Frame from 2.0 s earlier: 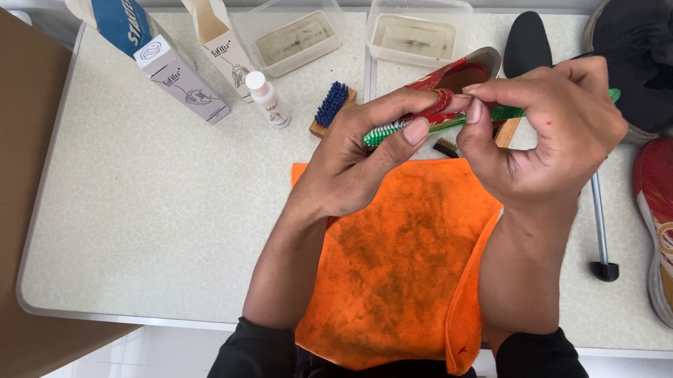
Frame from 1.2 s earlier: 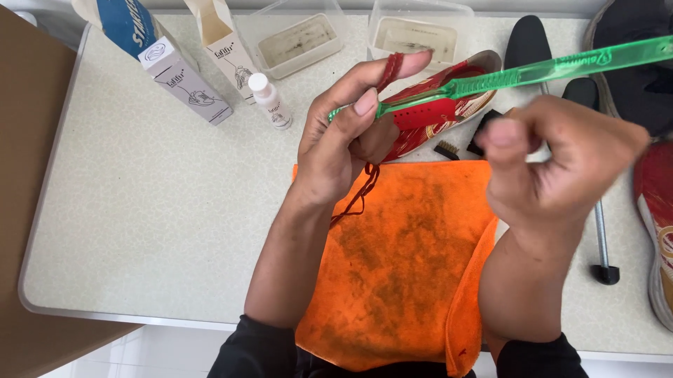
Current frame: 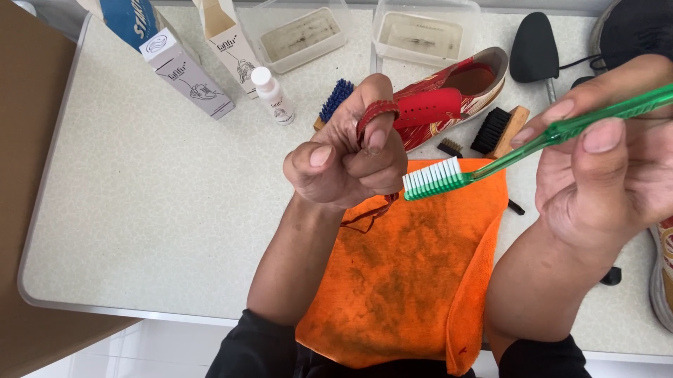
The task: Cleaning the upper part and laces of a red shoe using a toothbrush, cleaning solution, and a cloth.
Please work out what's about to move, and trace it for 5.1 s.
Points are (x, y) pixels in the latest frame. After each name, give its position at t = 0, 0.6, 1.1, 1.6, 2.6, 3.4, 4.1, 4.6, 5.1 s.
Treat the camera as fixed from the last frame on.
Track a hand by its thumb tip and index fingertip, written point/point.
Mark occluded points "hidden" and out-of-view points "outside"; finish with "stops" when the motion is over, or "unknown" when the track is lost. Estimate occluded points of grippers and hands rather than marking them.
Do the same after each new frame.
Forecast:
green toothbrush: (559, 131) (549, 135) (590, 175) (570, 264) (571, 172) (583, 104) (582, 122) (581, 137) (538, 132)
red shoelace: (373, 116) (382, 138) (398, 153) (407, 195) (427, 125) (437, 165) (445, 126) (392, 122) (421, 131)
left hand: (325, 156)/(372, 141) (383, 181)/(374, 155) (408, 186)/(407, 173) (418, 210)/(425, 205) (452, 185)/(476, 109) (458, 205)/(502, 138) (464, 186)/(478, 117) (380, 100)/(371, 146) (398, 121)/(420, 137)
right hand: (605, 122)/(578, 112) (592, 121)/(564, 116) (527, 176)/(530, 153) (427, 231)/(456, 220) (652, 153)/(600, 127) (660, 66)/(641, 65) unknown

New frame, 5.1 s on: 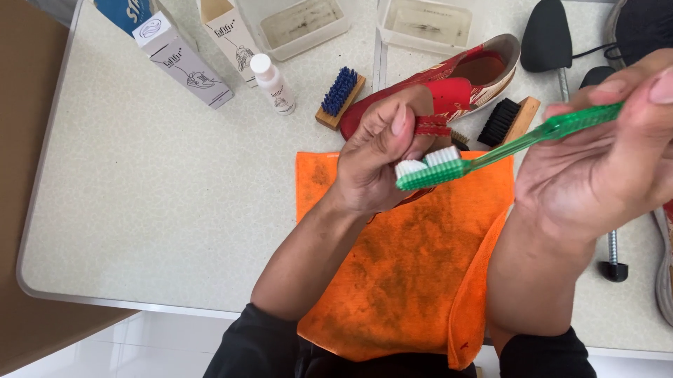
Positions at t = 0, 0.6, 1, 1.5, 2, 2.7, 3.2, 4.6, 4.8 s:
green toothbrush: (555, 127) (616, 107) (592, 106) (540, 118) (544, 114) (543, 94) (577, 78) (492, 71) (583, 77)
red shoelace: (431, 126) (432, 119) (439, 121) (444, 116) (450, 117) (413, 199) (438, 134) (428, 98) (432, 100)
left hand: (407, 115)/(430, 133) (409, 111)/(440, 127) (414, 111)/(455, 98) (420, 108)/(470, 88) (427, 110)/(473, 93) (435, 125)/(423, 147) (428, 122)/(420, 152) (414, 62)/(431, 3) (418, 81)/(439, 17)
right hand: (666, 79)/(638, 82) outside outside/(659, 69) (637, 63)/(636, 63) (660, 58)/(630, 74) (617, 38)/(619, 35) outside/(656, 21) (468, 90)/(461, 97) (559, 79)/(512, 79)

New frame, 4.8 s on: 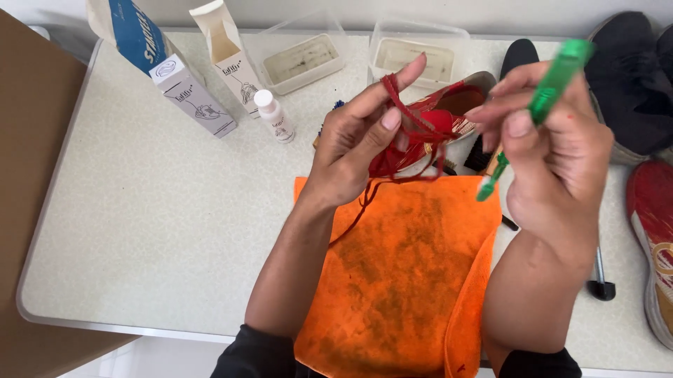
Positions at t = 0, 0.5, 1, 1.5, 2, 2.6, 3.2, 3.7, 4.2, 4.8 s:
green toothbrush: (534, 113) (489, 108) (481, 119) (561, 118) (534, 81) (410, 136) (394, 140) (526, 134) (522, 123) (509, 125)
red shoelace: (412, 131) (394, 148) (435, 162) (465, 131) (343, 221) (373, 139) (351, 118) (397, 131) (458, 151) (453, 155)
left hand: (399, 116)/(415, 64) (380, 126)/(436, 62) (366, 92)/(381, 136) (457, 177)/(466, 168) (405, 154)/(417, 186) (388, 121)/(405, 84) (343, 102)/(368, 44) (385, 128)/(444, 96) (418, 175)/(460, 179) (424, 185)/(466, 175)
right hand: (513, 115)/(479, 114) (449, 144)/(463, 107) (441, 142)/(441, 145) (529, 87)/(523, 92) (474, 88)/(509, 100) (373, 167)/(373, 149) (374, 164)/(372, 153) (558, 112)/(524, 105) (543, 85)/(564, 79) (522, 94)/(541, 88)

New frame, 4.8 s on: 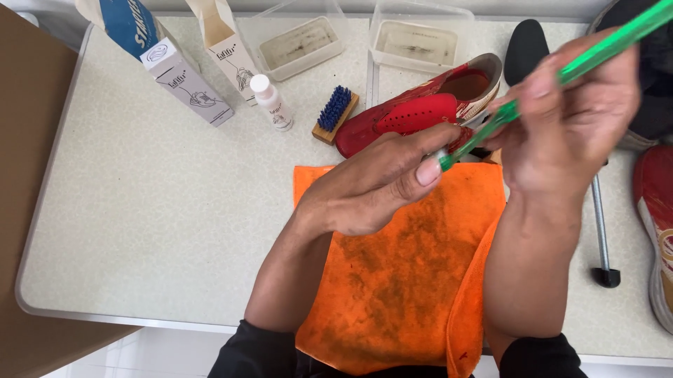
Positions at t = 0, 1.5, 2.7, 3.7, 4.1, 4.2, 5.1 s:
green toothbrush: (520, 105) (539, 82) (492, 113) (461, 113) (467, 121) (464, 113) (542, 89)
red shoelace: (463, 136) (452, 160) (478, 185) (490, 203) (503, 213) (497, 202) (404, 194)
left hand: (435, 167)/(475, 159) (473, 200)/(488, 167) (472, 183)/(470, 195) (461, 176)/(484, 209) (476, 188)/(492, 220) (470, 178)/(477, 209) (381, 99)/(434, 101)
right hand: (536, 71)/(555, 65) (568, 24)/(560, 51) (478, 62)/(468, 66) (435, 75)/(403, 61) (440, 81)/(407, 62) (445, 69)/(417, 53) (585, 52)/(556, 68)

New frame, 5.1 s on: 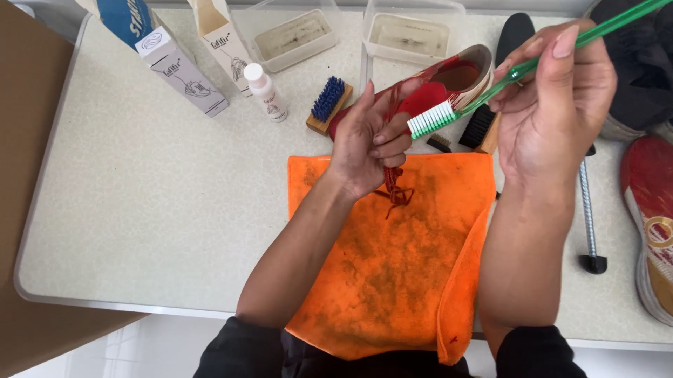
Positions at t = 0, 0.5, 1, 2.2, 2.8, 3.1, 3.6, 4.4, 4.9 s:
green toothbrush: (520, 71) (441, 133) (439, 139) (423, 150) (440, 117) (448, 111) (444, 116) (437, 115) (436, 112)
red shoelace: (392, 178) (390, 213) (388, 211) (372, 191) (377, 195) (375, 188) (375, 203) (370, 206) (389, 207)
left hand: (370, 84)/(422, 87) (354, 138)/(409, 148) (351, 135)/(412, 145) (351, 137)/(386, 125) (394, 159)/(398, 134) (371, 145)/(395, 136) (385, 153)/(407, 154) (371, 148)/(419, 157) (376, 175)/(424, 162)
right hand: (558, 33)/(534, 51) (434, 117)/(443, 123) (433, 122)/(440, 126) (429, 153)/(417, 154) (427, 122)/(446, 85) (443, 91)/(454, 82) (435, 104)/(441, 97) (424, 108)/(430, 103) (426, 107)/(432, 102)

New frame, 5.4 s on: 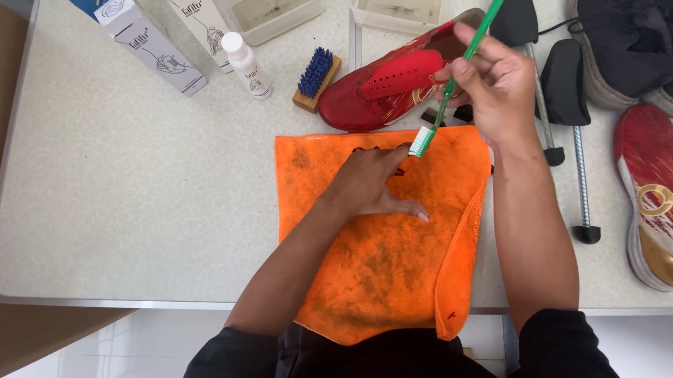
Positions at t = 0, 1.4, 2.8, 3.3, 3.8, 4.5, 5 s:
green toothbrush: (457, 73) (476, 76) (452, 67) (464, 62) (536, 56) (479, 52) (522, 91)
red shoelace: (397, 170) (388, 147) (374, 172) (385, 164) (386, 177) (429, 118) (480, 105)
left hand: (425, 223)/(412, 155) (378, 63)/(412, 36) (350, 62)/(452, 76) (357, 56)/(462, 68) (450, 118)/(446, 65) (435, 82)/(456, 69) (463, 139)/(482, 129)
right hand: (447, 65)/(451, 29) (490, 47)/(510, 13) (440, 67)/(459, 33) (461, 52)/(479, 21) (563, 18)/(571, 5) (447, 70)/(434, 81) (525, 59)/(518, 60)

